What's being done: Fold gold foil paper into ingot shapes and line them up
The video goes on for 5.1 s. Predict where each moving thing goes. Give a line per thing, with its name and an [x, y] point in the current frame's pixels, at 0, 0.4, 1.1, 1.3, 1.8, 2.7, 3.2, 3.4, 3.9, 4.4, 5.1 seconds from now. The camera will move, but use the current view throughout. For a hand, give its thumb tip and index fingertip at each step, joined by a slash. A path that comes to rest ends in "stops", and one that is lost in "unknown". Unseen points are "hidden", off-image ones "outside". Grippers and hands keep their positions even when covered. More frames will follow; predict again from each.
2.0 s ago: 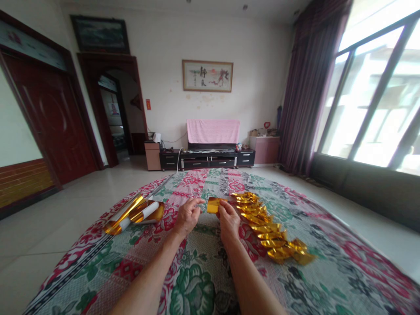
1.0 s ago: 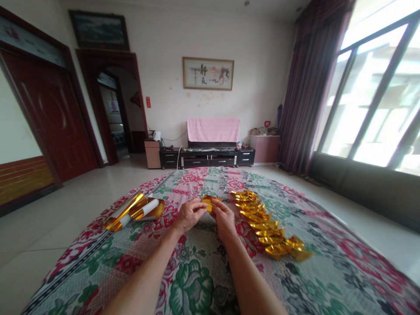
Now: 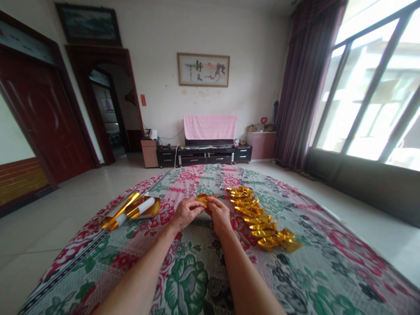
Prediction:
left hand: [203, 209]/[206, 207] [202, 205]/[203, 204] [201, 203]/[201, 201] [201, 202]/[201, 199] [200, 202]/[199, 198] [200, 201]/[198, 196] stops

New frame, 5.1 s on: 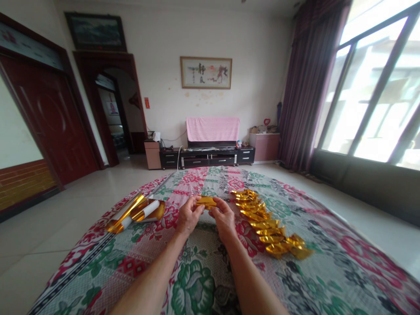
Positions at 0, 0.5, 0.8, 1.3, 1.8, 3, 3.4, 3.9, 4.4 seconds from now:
gold foil paper sheet: [207, 202] [206, 202] [206, 202] [207, 206] [207, 210] stops
left hand: [204, 205]/[201, 199] [203, 205]/[201, 199] [203, 205]/[201, 200] [201, 209]/[201, 203] [202, 211]/[201, 205] [201, 212]/[200, 211] stops
right hand: [211, 206]/[214, 199] [211, 206]/[214, 199] [212, 207]/[214, 199] [214, 210]/[214, 202] [216, 213]/[213, 206] [214, 214]/[210, 215] stops

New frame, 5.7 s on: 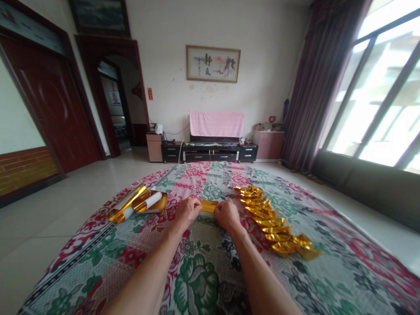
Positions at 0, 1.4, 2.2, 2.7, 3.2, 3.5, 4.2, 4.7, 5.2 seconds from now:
gold foil paper sheet: [209, 207] [210, 207] [208, 206] [207, 206] [208, 195] [205, 195] [202, 192] [201, 195] [203, 198]
left hand: [199, 206]/[200, 207] [199, 207]/[200, 208] [198, 207]/[200, 207] [198, 201]/[201, 203] [200, 195]/[198, 191] [203, 194]/[199, 188] [192, 185]/[203, 188] [199, 193]/[199, 196] [203, 196]/[203, 199]
right hand: [220, 208]/[218, 210] [220, 208]/[218, 209] [217, 208]/[217, 205] [218, 207]/[215, 205] [218, 198]/[215, 198] [213, 197]/[211, 199] [208, 207]/[203, 202] [212, 200]/[210, 193] [214, 199]/[214, 193]

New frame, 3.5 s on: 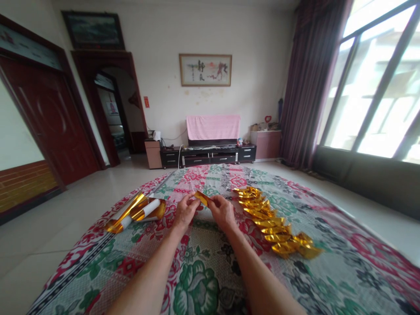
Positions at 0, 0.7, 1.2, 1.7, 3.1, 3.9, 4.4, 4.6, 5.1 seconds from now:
gold foil paper sheet: [203, 199] [200, 196] [198, 200] [201, 202] [199, 199] [204, 213] [206, 212] [207, 216] [208, 218]
left hand: [201, 198]/[197, 193] [189, 190]/[200, 193] [196, 197]/[197, 201] [201, 200]/[201, 204] [201, 200]/[203, 204] [205, 207]/[206, 212] [207, 212]/[206, 194] [207, 212]/[211, 201] [206, 215]/[209, 209]
right hand: [211, 201]/[209, 202] [206, 211]/[201, 206] [209, 203]/[208, 197] [212, 203]/[212, 196] [207, 204]/[202, 202] [210, 200]/[207, 200] [213, 202]/[211, 203] [212, 204]/[210, 206] [210, 209]/[210, 211]

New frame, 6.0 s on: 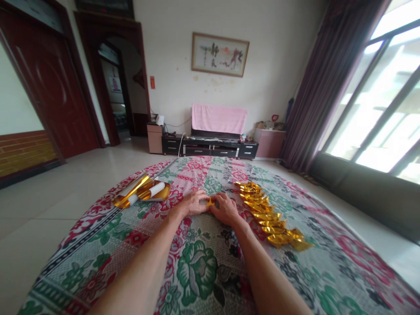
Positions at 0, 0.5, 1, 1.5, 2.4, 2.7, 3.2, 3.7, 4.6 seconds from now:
left hand: [209, 207]/[211, 200] [208, 208]/[210, 193] [209, 209]/[212, 201] [208, 208]/[212, 200] [207, 209]/[211, 199] [208, 209]/[210, 200] [207, 208]/[210, 201] [208, 209]/[212, 201] [196, 202]/[205, 201]
right hand: [212, 206]/[210, 201] [211, 206]/[212, 200] [211, 206]/[213, 200] [214, 202]/[215, 200] [217, 198]/[218, 198] [214, 202]/[217, 198] [211, 211]/[217, 191] [215, 205]/[210, 205] [216, 208]/[209, 207]

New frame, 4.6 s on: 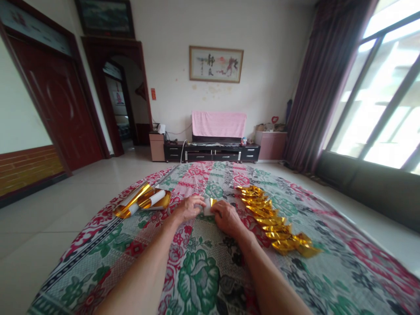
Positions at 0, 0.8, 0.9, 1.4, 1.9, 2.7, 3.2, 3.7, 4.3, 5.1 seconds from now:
left hand: [197, 209]/[206, 207] [206, 211]/[210, 208] [203, 210]/[209, 206] [203, 208]/[211, 210] [204, 211]/[210, 212] [209, 210]/[210, 211] stops

